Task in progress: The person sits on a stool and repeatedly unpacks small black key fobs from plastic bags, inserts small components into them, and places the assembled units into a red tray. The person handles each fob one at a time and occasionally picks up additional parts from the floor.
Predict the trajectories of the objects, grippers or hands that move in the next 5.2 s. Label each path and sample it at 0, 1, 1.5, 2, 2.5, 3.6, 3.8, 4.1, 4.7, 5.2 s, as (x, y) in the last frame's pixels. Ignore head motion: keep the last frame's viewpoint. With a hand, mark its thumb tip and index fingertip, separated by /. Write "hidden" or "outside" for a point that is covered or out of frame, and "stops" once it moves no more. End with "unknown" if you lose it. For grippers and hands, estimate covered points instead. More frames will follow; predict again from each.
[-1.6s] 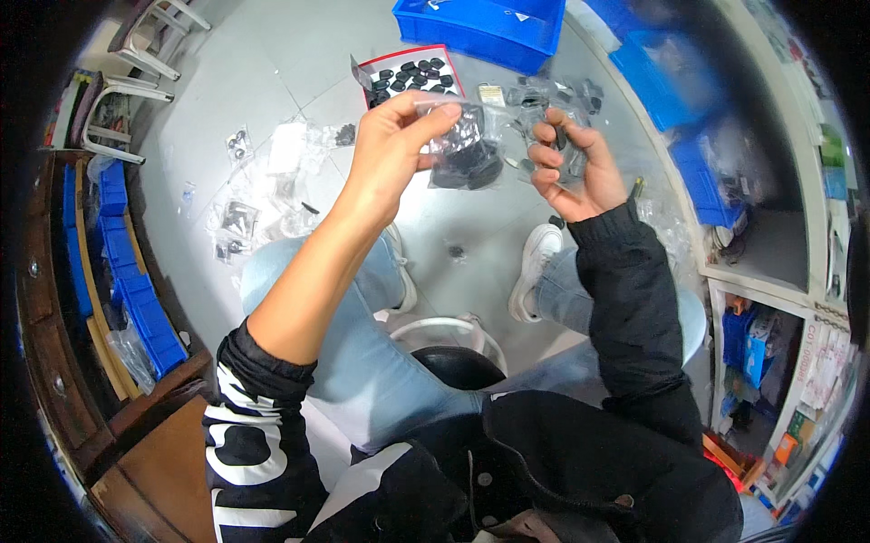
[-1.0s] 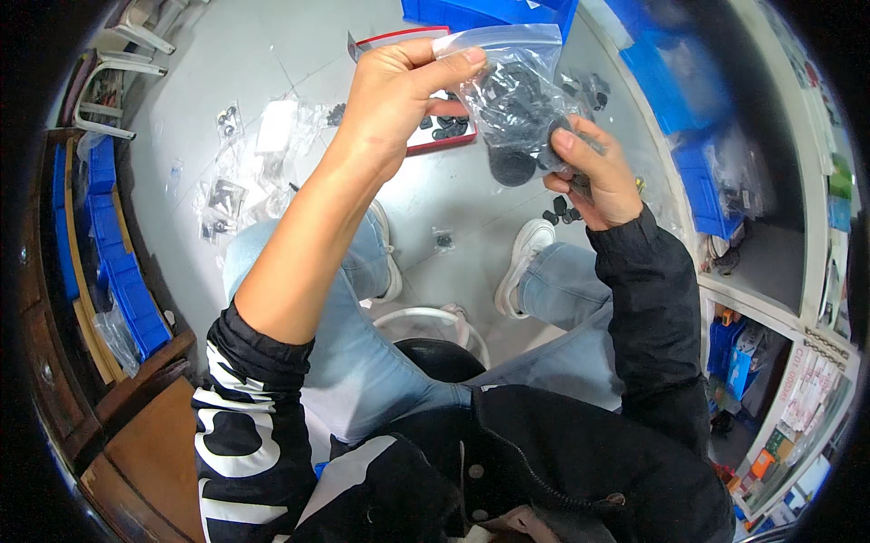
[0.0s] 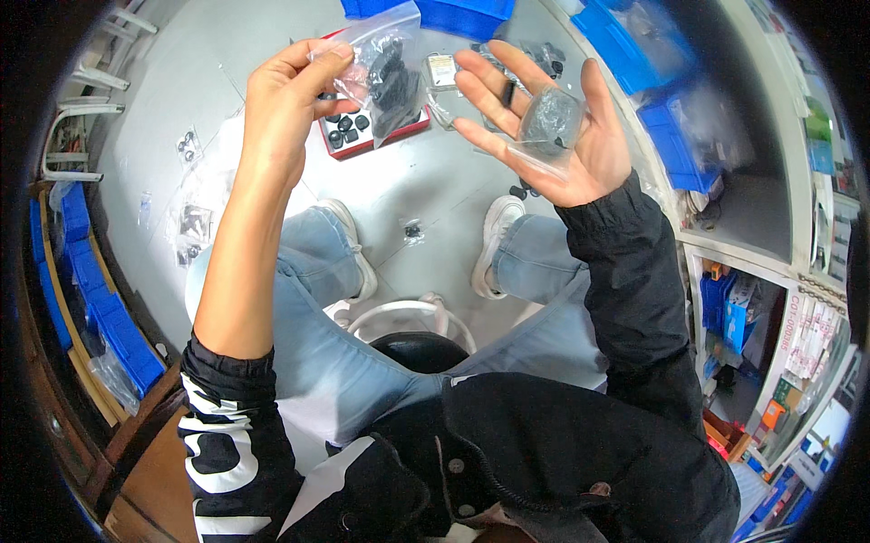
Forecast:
large clear zip bag of key fobs: (382, 71) hidden hidden hidden (411, 173) stops
small clear plastic bag: (549, 129) (519, 135) (493, 123) (478, 130) (508, 98) (642, 61) (748, 124) (644, 279) (616, 252) hidden
black key fob: (552, 118) (521, 124) (503, 111) (507, 113) (478, 104) (410, 89) (398, 96) (380, 135) (310, 171) (178, 379)
left hand: (347, 50)/(356, 50) (516, 136)/(503, 154) (476, 121)/(460, 136) (463, 106)/(452, 91) (462, 102)/(469, 100) (365, 35)/(457, 85) (384, 52)/(422, 96) (394, 92)/(376, 116) (296, 106)/(295, 151) (161, 371)/(162, 354)
right hand: (596, 59)/(489, 46) (561, 89)/(504, 73) (527, 88)/(505, 103) (509, 96)/(486, 112) (554, 81)/(535, 89) (673, 77)/(664, 87) (758, 151)/(745, 172) (653, 286)/(648, 290) (611, 275)/(601, 271) (589, 279)/(578, 283)

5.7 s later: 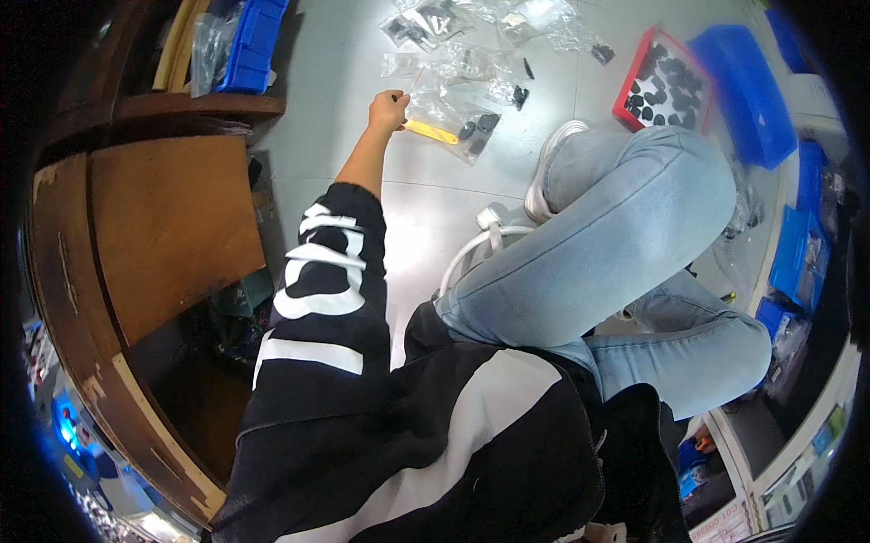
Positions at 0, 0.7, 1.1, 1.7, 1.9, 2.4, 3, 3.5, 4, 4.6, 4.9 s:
black key fob: (397, 98) (436, 120) (449, 123) hidden hidden hidden hidden hidden hidden hidden hidden
small bag of black components: hidden hidden hidden hidden hidden hidden (610, 123) (631, 138) (634, 130) (534, 102) (520, 100)
left hand: (407, 97)/(404, 97) (443, 111)/(450, 109) (425, 100)/(433, 103) (422, 86)/(414, 74) (467, 90)/(460, 81) (487, 102)/(480, 102) (611, 135)/(598, 131) (635, 135)/(627, 132) (633, 120)/(634, 117) (517, 87)/(518, 86) (460, 93)/(458, 90)
right hand: (681, 384)/(671, 381) (681, 396)/(674, 392) (691, 393)/(686, 387) (781, 417)/(788, 400) (751, 343)/(755, 324) (695, 277)/(693, 262) (620, 131)/(615, 140) (642, 143)/(637, 151) (658, 138)/(643, 131) (639, 243)/(636, 238) (618, 239)/(617, 239)

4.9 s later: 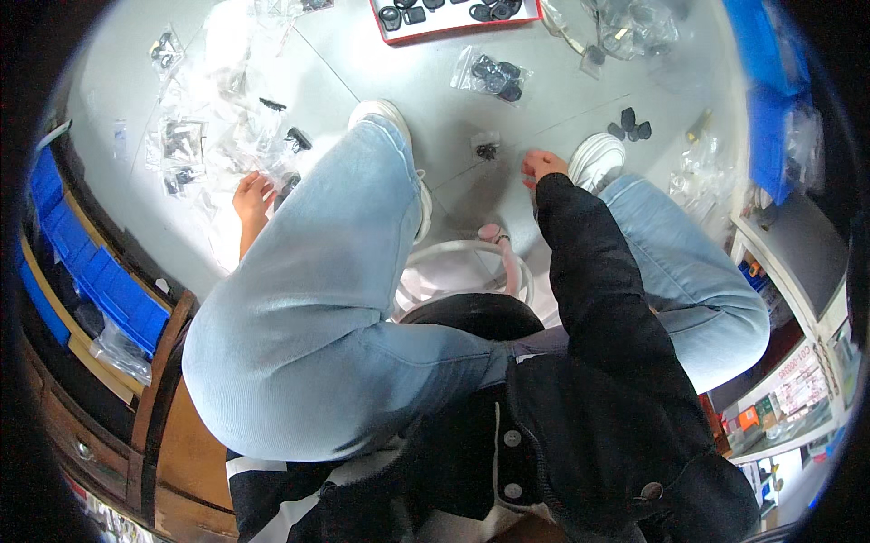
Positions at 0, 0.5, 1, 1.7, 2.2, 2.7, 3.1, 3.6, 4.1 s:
large clear zip bag of key fobs: (492, 75) (483, 72) (658, 78) hidden hidden hidden (726, 292) (766, 257) (823, 178)
left hand: (260, 176)/(258, 171) (239, 164)/(236, 158) (606, 50)/(569, 23) (563, 54)/(548, 56) (224, 54)/outside (485, 103)/(446, 31) (730, 278)/(691, 237) (722, 160)/(737, 147) unknown
right hand: (524, 153)/(525, 149) (496, 97)/(504, 60) (627, 90)/(654, 38) (553, 112)/(541, 75) outside (372, 54)/(387, 18) (737, 270)/(698, 274) (762, 222)/(737, 229) (809, 157)/(760, 93)

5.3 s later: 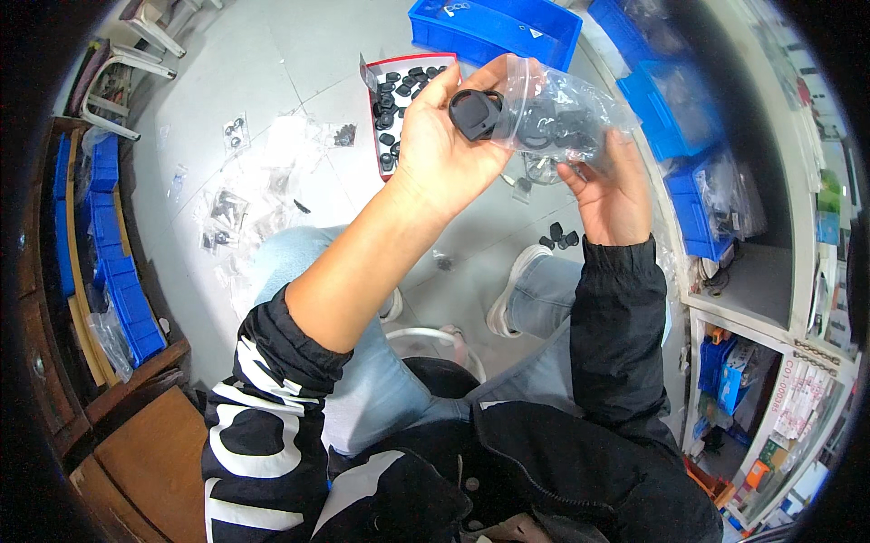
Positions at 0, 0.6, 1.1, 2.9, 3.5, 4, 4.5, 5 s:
large clear zip bag of key fobs: (560, 114) (570, 121) (574, 121) (489, 248) (485, 256) stops
handful of black key fob shells: (474, 114) (498, 144) (488, 136) (315, 180) (282, 252) (327, 201) (380, 150) (473, 149)
left hand: (453, 67)/(511, 62) (486, 94)/(523, 98) (484, 88)/(510, 99) (337, 126)/(339, 131) (282, 185)/(282, 202) (264, 200)/(271, 225) (352, 106)/(396, 101) (438, 112)/(495, 110)
right hand: (617, 134)/(601, 125) (634, 130)/(618, 116) (633, 130)/(619, 121) (504, 252)/(494, 255) (417, 344)/(421, 349) (408, 346)/(419, 349) (437, 200)/(423, 203) (490, 205)/(484, 189)

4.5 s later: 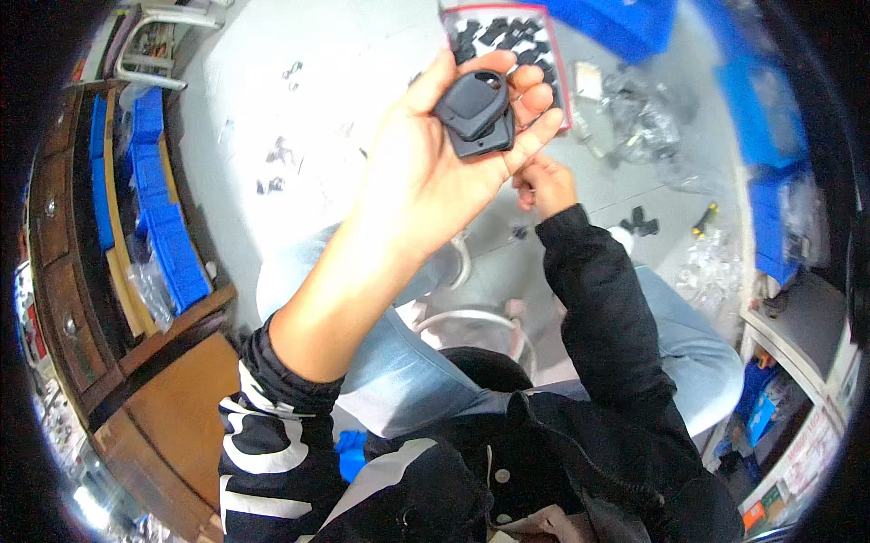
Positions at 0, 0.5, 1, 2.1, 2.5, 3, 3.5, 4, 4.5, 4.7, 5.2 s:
handful of black key fob shells: (476, 113) (596, 130) (607, 153) (614, 172) (595, 184) (569, 157) (574, 178) (565, 156) (597, 138) (596, 145) (503, 169)
left hand: (440, 50)/(501, 51) (557, 74)/(629, 88) (589, 69)/(642, 107) (608, 87)/(670, 111) (574, 93)/(646, 123) (531, 76)/(617, 86) (557, 88)/(625, 108) (540, 74)/(609, 83) (562, 80)/(646, 98) (566, 87)/(641, 103) (501, 142)/(510, 153)
right hand: (524, 169)/(508, 171) (609, 208)/(602, 183) (625, 204)/(648, 171) (645, 173)/(652, 148) (618, 173)/(626, 155) (629, 189)/(637, 162) (591, 178)/(600, 177) (598, 195)/(601, 174) (611, 176)/(628, 140) (638, 160)/(622, 152) (625, 218)/(608, 198)

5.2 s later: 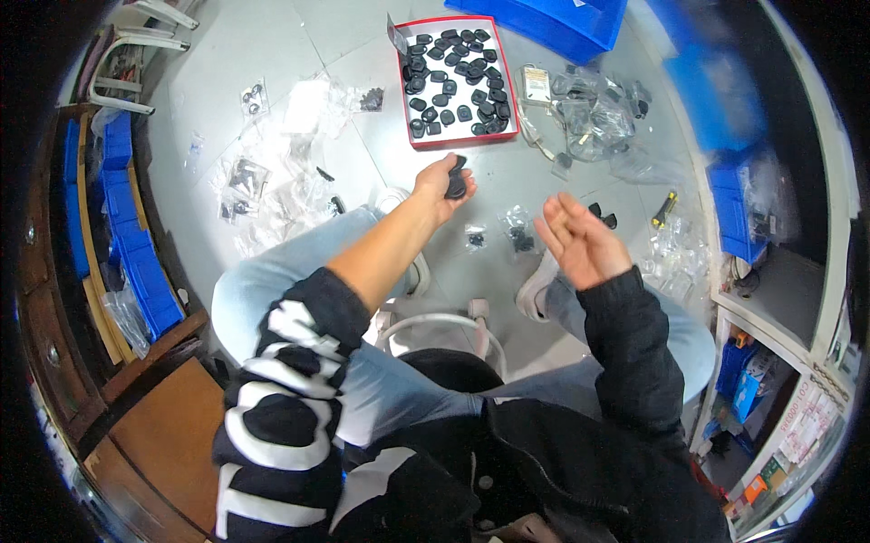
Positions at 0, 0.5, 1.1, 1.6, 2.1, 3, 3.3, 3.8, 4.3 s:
large clear zip bag of key fobs: (518, 231) (518, 231) (518, 231) (516, 232) (506, 196) (527, 162) (536, 164) (585, 159) (578, 130)
left hand: (451, 152)/(461, 162) (412, 104)/(423, 103) (472, 197)/(490, 206) (458, 218)/(467, 228) (500, 181)/(490, 188) (469, 132)/(490, 133) (473, 134)/(492, 128) (499, 106)/(558, 106) (491, 89)/(540, 84)
right hand: (573, 213)/(555, 195) (580, 242)/(566, 230) (520, 240)/(513, 229) (511, 253)/(539, 236) (508, 218)/(524, 195) (560, 211)/(583, 153) (576, 211)/(608, 148) (619, 211)/(684, 113) (663, 159)/(671, 150)

